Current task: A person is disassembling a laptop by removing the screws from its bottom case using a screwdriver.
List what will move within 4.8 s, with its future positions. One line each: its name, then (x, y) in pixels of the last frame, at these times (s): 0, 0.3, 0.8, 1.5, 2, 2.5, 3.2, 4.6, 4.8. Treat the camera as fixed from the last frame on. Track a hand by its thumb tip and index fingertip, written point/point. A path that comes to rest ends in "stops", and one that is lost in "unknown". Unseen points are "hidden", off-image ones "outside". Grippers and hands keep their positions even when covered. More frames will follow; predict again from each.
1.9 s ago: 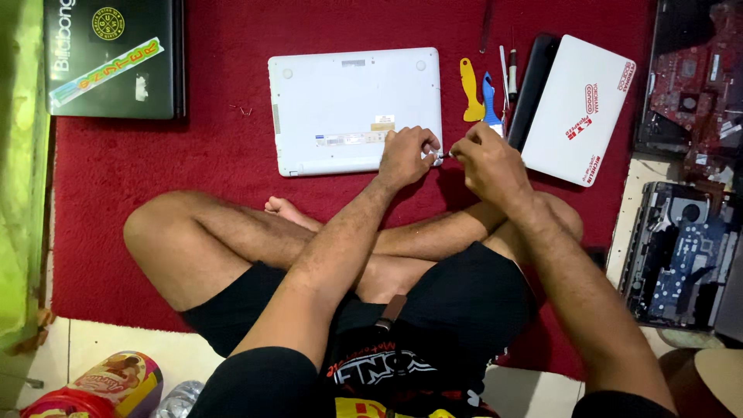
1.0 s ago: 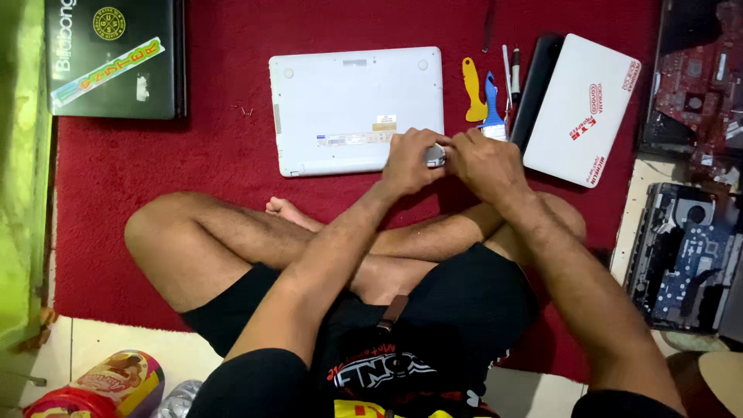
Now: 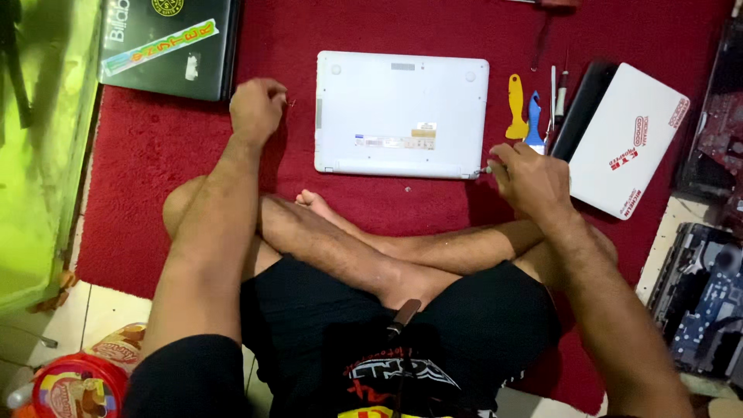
black and silver precision screwdriver: (496, 168) (500, 168) (499, 175) (493, 171) (494, 167) (496, 171) (498, 169) (526, 85) (528, 71)
left hand: (283, 96)/(286, 91) (293, 111)/(293, 102) (284, 101)/(280, 98) (347, 112)/(347, 101) (358, 117)/(359, 120) (358, 116)/(356, 117) (359, 114)/(356, 118) (479, 90)/(480, 87) (487, 82)/(486, 81)
right hand: (491, 167)/(495, 149) (497, 170)/(496, 148) (495, 175)/(491, 149) (488, 170)/(489, 141) (487, 171)/(487, 144) (488, 170)/(490, 146) (488, 169)/(490, 145) (526, 86)/(529, 75) (529, 73)/(529, 62)

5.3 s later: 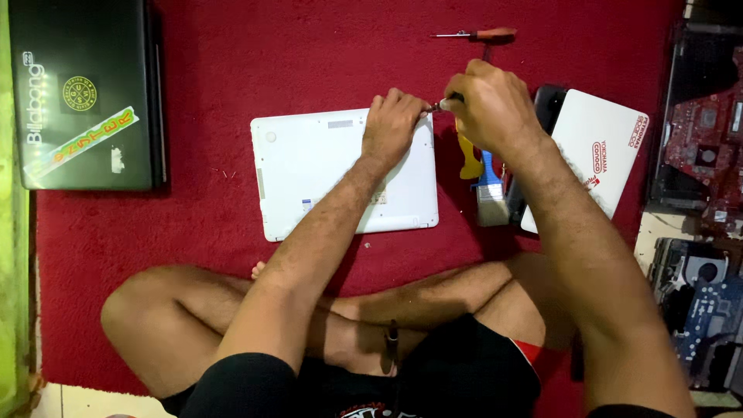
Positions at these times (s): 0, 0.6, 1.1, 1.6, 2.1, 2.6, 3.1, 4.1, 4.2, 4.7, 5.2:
black and silver precision screwdriver: (450, 102) (443, 96) (438, 97) (429, 95) (429, 91) (429, 100) (435, 99) (425, 104) (427, 105) (432, 104) (433, 104)
left hand: (430, 112)/(423, 111) (415, 116)/(428, 105) (416, 115)/(429, 104) (439, 107)/(427, 87) (427, 110)/(429, 95) (269, 122)/(277, 107) (230, 171)/(232, 165) (280, 148)/(280, 143) (305, 133)/(305, 126) (364, 116)/(363, 114) (364, 112)/(365, 111)
right hand: (444, 102)/(451, 93) (437, 95)/(448, 91) (442, 96)/(442, 92) (431, 91)/(436, 75) (431, 90)/(435, 69) (429, 93)/(424, 71) (428, 100)/(430, 67) (423, 91)/(423, 72) (426, 95)/(422, 70) (435, 96)/(426, 62) (439, 98)/(424, 71)

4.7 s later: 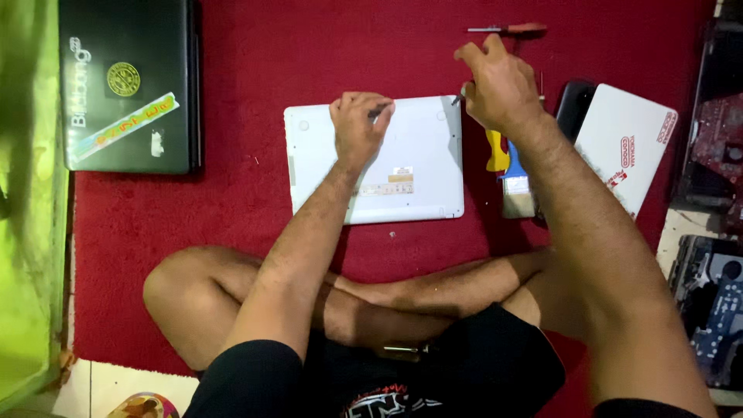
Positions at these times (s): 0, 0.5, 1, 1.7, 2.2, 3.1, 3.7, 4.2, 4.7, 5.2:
black and silver precision screwdriver: (463, 94) (464, 93) (466, 92) (464, 93) (465, 92) (466, 90) (461, 97) (422, 93) (402, 97) (395, 91)
right hand: (467, 86)/(459, 52) (470, 88)/(457, 60) (469, 87)/(460, 62) (464, 89)/(457, 63) (474, 84)/(466, 64) (473, 90)/(460, 52) (459, 89)/(456, 66) (420, 92)/(422, 86) (410, 94)/(397, 84) (403, 87)/(392, 69)

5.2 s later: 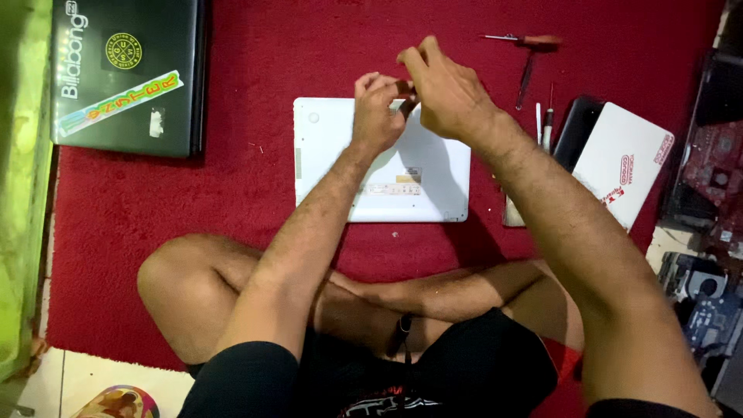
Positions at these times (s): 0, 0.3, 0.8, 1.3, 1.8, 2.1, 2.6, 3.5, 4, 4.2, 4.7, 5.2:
black and silver precision screwdriver: (414, 93) (404, 91) (404, 88) (407, 102) (408, 103) (402, 105) (402, 101) (409, 100) stops
left hand: (417, 100)/(411, 90) (412, 105)/(409, 90) (414, 104)/(410, 91) (298, 111)/(303, 90) (255, 150)/(261, 147) (267, 152)/(263, 151) (292, 127)/(286, 129) (364, 108)/(359, 108) (355, 110)/(356, 103) stops
right hand: (423, 90)/(414, 71) (408, 89)/(404, 75) (413, 87)/(412, 71) (411, 88)/(402, 70) (409, 90)/(401, 74) (393, 94)/(393, 71) (401, 88)/(400, 71) (407, 94)/(399, 76) (407, 94)/(403, 77) (411, 92)/(402, 75) (411, 97)/(401, 79) (413, 93)/(408, 75)

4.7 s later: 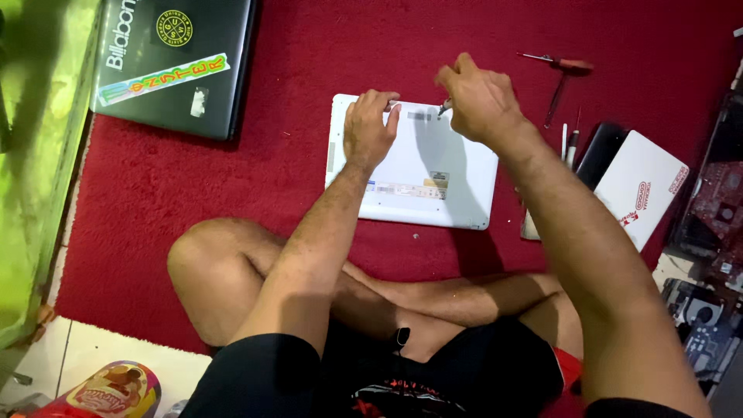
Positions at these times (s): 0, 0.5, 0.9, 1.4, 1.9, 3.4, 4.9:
black and silver precision screwdriver: (448, 103) (451, 103) (432, 95) (416, 96) (397, 93) (403, 93) (372, 90)
left hand: (396, 107)/(396, 98) (394, 108)/(396, 98) (394, 108)/(395, 97) (394, 108)/(395, 96) (414, 104)/(399, 90) (329, 98)/(333, 94) (336, 105)/(334, 100)
right hand: (451, 103)/(444, 85) (455, 100)/(451, 82) (427, 98)/(435, 91) (417, 94)/(416, 91) (398, 89)/(399, 65) (418, 93)/(392, 69) (368, 93)/(376, 85)

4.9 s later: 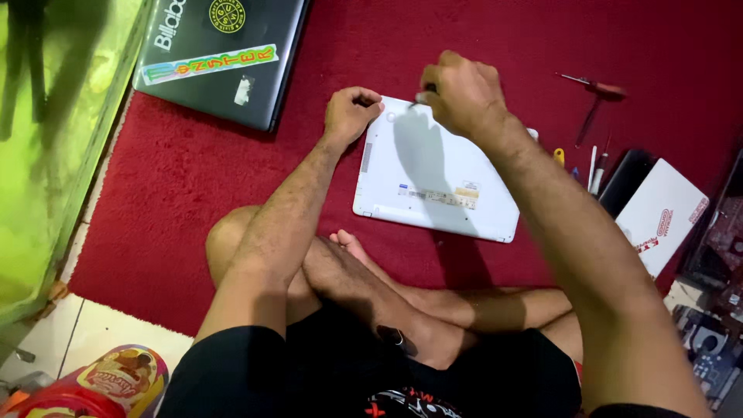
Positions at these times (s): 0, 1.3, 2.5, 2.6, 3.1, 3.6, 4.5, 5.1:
white Asus laptop: (446, 170) (446, 170) (446, 170) (446, 170) (446, 170) (449, 167) (479, 172) (450, 165)
black and silver precision screwdriver: (425, 94) (382, 90) (381, 94) (384, 95) (387, 92) (460, 249) stops
left hand: (381, 106)/(379, 100) (392, 100)/(386, 86) (399, 133)/(385, 96) (400, 132)/(383, 95) (399, 132)/(383, 93) (390, 155)/(358, 127) (381, 135)/(382, 107) (380, 140)/(372, 129)
right hand: (422, 97)/(429, 90) (388, 89)/(382, 74) (386, 86)/(382, 75) (390, 93)/(380, 72) (391, 94)/(398, 82) (479, 250)/(479, 241) (572, 199)/(566, 164) (466, 228)/(495, 181)

